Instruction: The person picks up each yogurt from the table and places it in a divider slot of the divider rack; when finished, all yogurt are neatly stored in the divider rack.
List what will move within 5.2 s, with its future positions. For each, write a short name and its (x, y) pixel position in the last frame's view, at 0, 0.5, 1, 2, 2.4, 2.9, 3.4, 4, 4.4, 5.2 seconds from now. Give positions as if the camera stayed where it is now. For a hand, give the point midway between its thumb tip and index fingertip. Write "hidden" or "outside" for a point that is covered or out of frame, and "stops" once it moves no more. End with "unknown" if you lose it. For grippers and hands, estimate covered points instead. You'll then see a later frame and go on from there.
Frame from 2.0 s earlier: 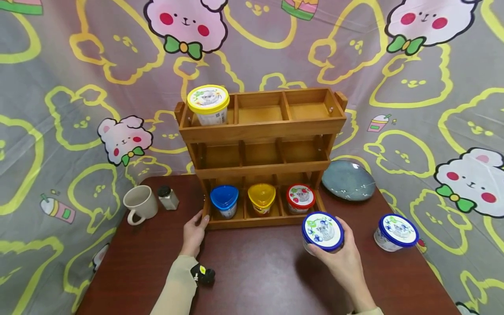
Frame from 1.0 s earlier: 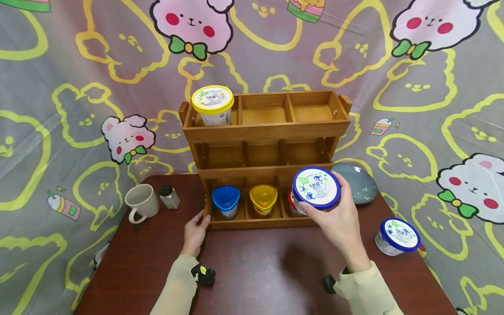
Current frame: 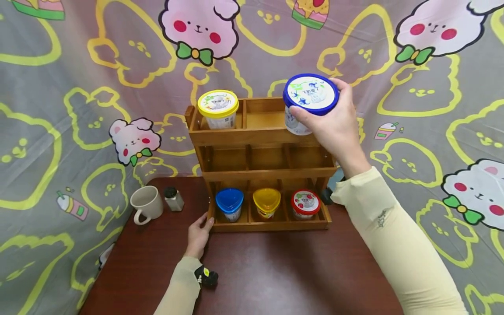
blue-lidded yogurt tub: (309, 101) (283, 91) (272, 100) (272, 105) stops
right hand: (313, 93) (284, 83) (271, 92) (274, 101) (281, 93) (360, 89) (420, 159) (423, 240) (421, 244) (415, 242)

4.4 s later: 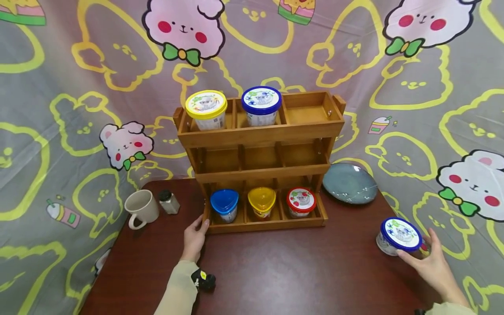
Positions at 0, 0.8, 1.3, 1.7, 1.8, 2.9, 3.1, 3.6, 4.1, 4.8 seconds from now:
blue-lidded yogurt tub: (398, 237) (398, 237) (397, 237) (396, 237) (394, 239) (332, 257) (330, 254) (351, 204) (357, 115) (315, 93)
right hand: (418, 237) (411, 235) (409, 236) (406, 238) (402, 240) (339, 257) (337, 253) (359, 205) (366, 115) (321, 87)

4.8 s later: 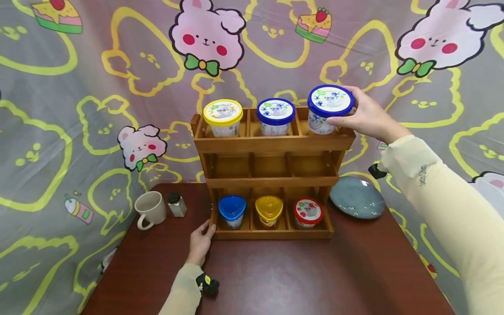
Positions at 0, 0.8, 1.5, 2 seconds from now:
right hand: (335, 102) (332, 112) (333, 111) (355, 110)

